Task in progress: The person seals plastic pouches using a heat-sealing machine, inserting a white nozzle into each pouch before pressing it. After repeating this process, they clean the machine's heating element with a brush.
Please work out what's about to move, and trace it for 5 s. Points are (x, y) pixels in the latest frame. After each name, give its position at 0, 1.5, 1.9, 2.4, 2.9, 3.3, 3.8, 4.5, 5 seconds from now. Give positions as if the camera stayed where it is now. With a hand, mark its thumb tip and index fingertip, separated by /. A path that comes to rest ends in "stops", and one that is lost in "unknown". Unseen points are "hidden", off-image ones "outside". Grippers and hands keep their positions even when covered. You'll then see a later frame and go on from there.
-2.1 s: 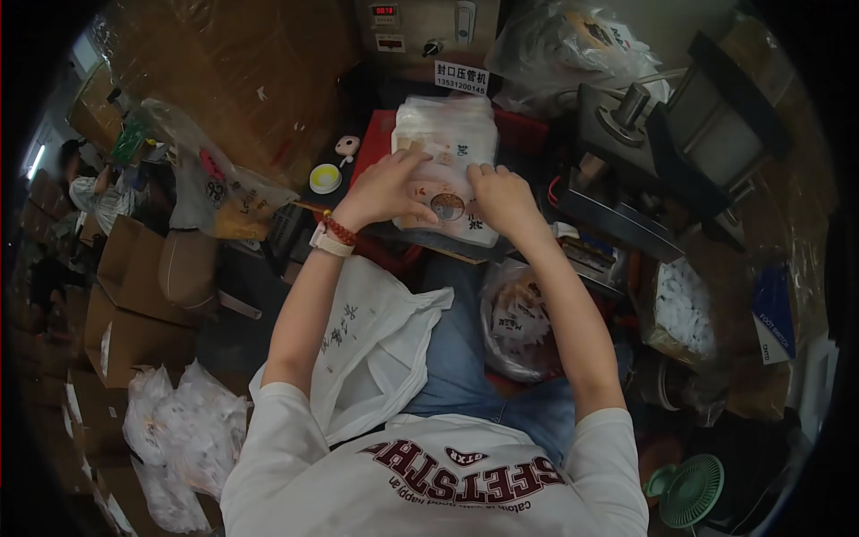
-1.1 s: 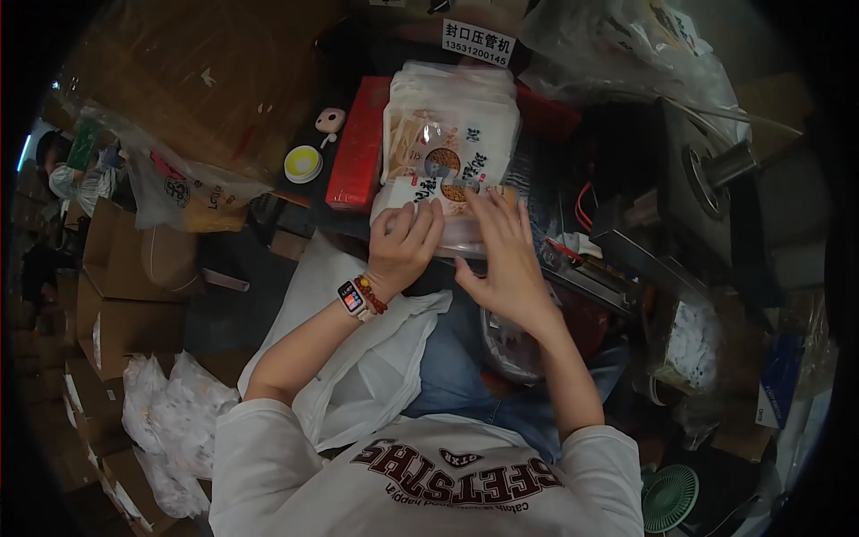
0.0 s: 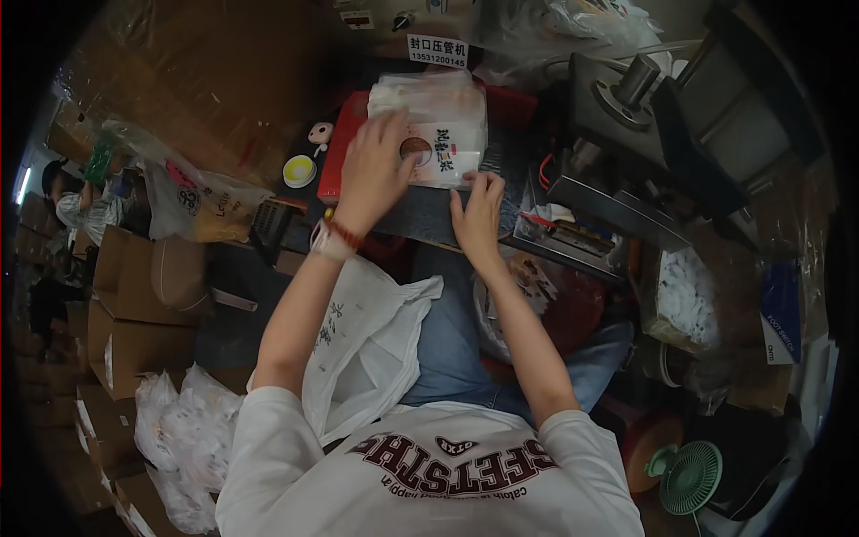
stack of printed plastic pouches: hidden (332, 352) (428, 334) (468, 357) (435, 275) (452, 297) (429, 187) (432, 187) (423, 179)
left hand: (411, 160)/(403, 127) (308, 367)/(300, 344) (401, 317)/(398, 283) (441, 340)/(446, 309) (386, 266)/(382, 216) (432, 297)/(416, 255) (423, 186)/(390, 112) (418, 181)/(428, 148) (391, 181)/(404, 154)
right hand: (455, 194)/(470, 174) (350, 373)/(338, 314) (447, 344)/(452, 290) (540, 328)/(496, 333) (786, 391)/(783, 398) (507, 379)/(540, 299) (467, 199)/(459, 163) (463, 172)/(454, 155) (457, 182)/(450, 158)

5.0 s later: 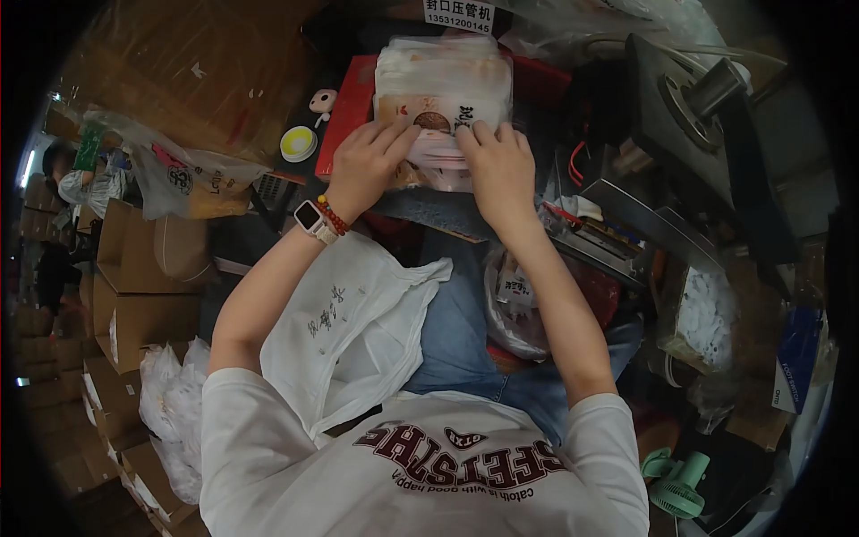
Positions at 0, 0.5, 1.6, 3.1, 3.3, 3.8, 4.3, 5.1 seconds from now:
printed plastic pouch: hidden hidden hidden (590, 340) (616, 311) (618, 296) (618, 296) hidden
printed plastic pouch: hidden hidden hidden hidden hidden (457, 169) (548, 307) (594, 322)
white plastic nozzle: hidden hidden hidden (623, 301) (648, 258) (648, 261) (648, 264) hidden
white plastic nozzle: hidden hidden hidden hidden hidden (700, 304) (679, 314) (626, 336)
left hand: (399, 158)/(415, 129) (427, 162)/(439, 127) (484, 216)/(478, 168) (565, 319)/(565, 317) (599, 273)/(595, 280) (511, 225)/(499, 170) (513, 319)/(553, 307) (560, 332)/(593, 314)
right hand: (475, 164)/(469, 136) (451, 137)/(460, 65) (697, 297)/(704, 285) (652, 334)/(668, 310) (701, 306)/(713, 291) (690, 295)/(695, 283) (599, 345)/(604, 328) (624, 352)/(638, 334)

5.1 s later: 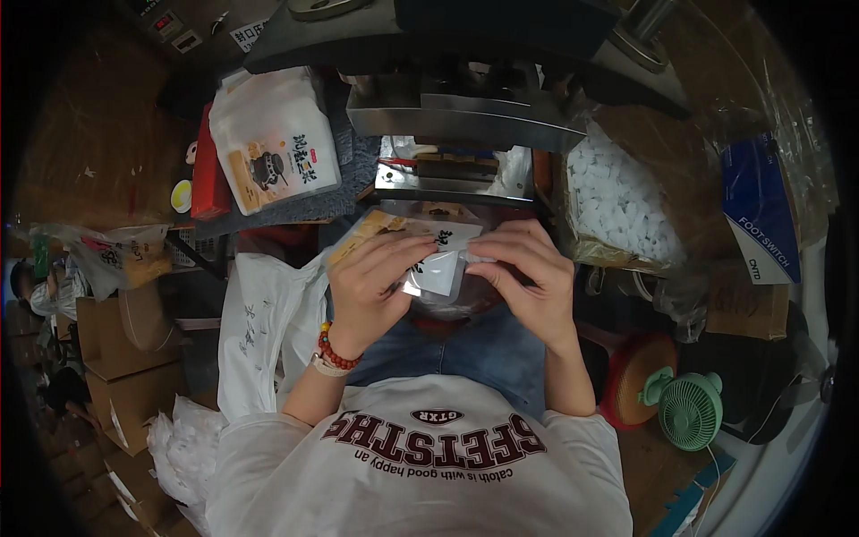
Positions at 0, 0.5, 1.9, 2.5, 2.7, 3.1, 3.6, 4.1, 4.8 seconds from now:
printed plastic pouch: (409, 251) (454, 240) hidden hidden hidden hidden hidden hidden hidden
printed plastic pouch: hidden hidden (445, 259) (450, 212) (450, 212) (450, 212) hidden hidden hidden
printed plastic pouch: hidden hidden hidden (275, 165) (300, 204) (359, 236) (426, 259) (451, 219) (446, 221)
white plastic nozzle: (470, 255) (459, 163) hidden hidden hidden hidden hidden hidden hidden
white plastic nozzle: hidden hidden (461, 202) (459, 182) (458, 176) (457, 163) hidden hidden hidden
white plastic nozzle: hidden hidden hidden hidden (611, 208) (557, 225) (465, 254) (458, 155) hidden
left hand: (403, 275)/(429, 245) (450, 213)/(455, 219) (441, 249)/(442, 244) (374, 187)/(340, 146) (322, 235)/(318, 196) (359, 264)/(383, 236) (416, 271)/(435, 248) (447, 184)/(455, 192) (322, 251)/(337, 219)
right hand: (479, 274)/(482, 247) (587, 196)/(597, 172) (495, 239)/(501, 202) (580, 187)/(580, 165) (597, 185)/(597, 164) (449, 269)/(453, 239) (470, 268)/(471, 237) (586, 201)/(592, 184) (497, 246)/(508, 222)

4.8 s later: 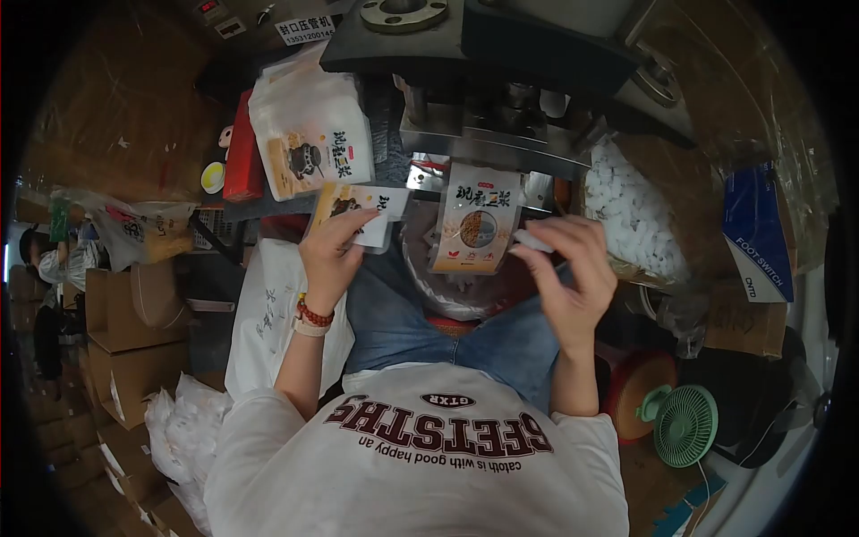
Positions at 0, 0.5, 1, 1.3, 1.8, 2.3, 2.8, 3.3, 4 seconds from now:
printed plastic pouch: (357, 216) (470, 271) (505, 304) (486, 322) (330, 151) (336, 161) (326, 164) stops
white plastic nozzle: (532, 240) (494, 214) hidden hidden hidden hidden hidden hidden hidden
wooden-handled wire brush: hidden hidden hidden hidden hidden hidden (499, 242) (558, 309) (467, 246)
left hand: (353, 241)/(371, 212) (470, 253)/(474, 248) (519, 281)/(517, 286) (487, 296)/(488, 296) (375, 185)/(359, 145) (368, 181)/(350, 146) (450, 228)/(468, 229) (473, 206)/(499, 210) (428, 218)/(451, 220)
right hand: (520, 248)/(533, 228) (504, 246)/(523, 199) (590, 205)/(592, 191) (600, 200)/(602, 190) unknown

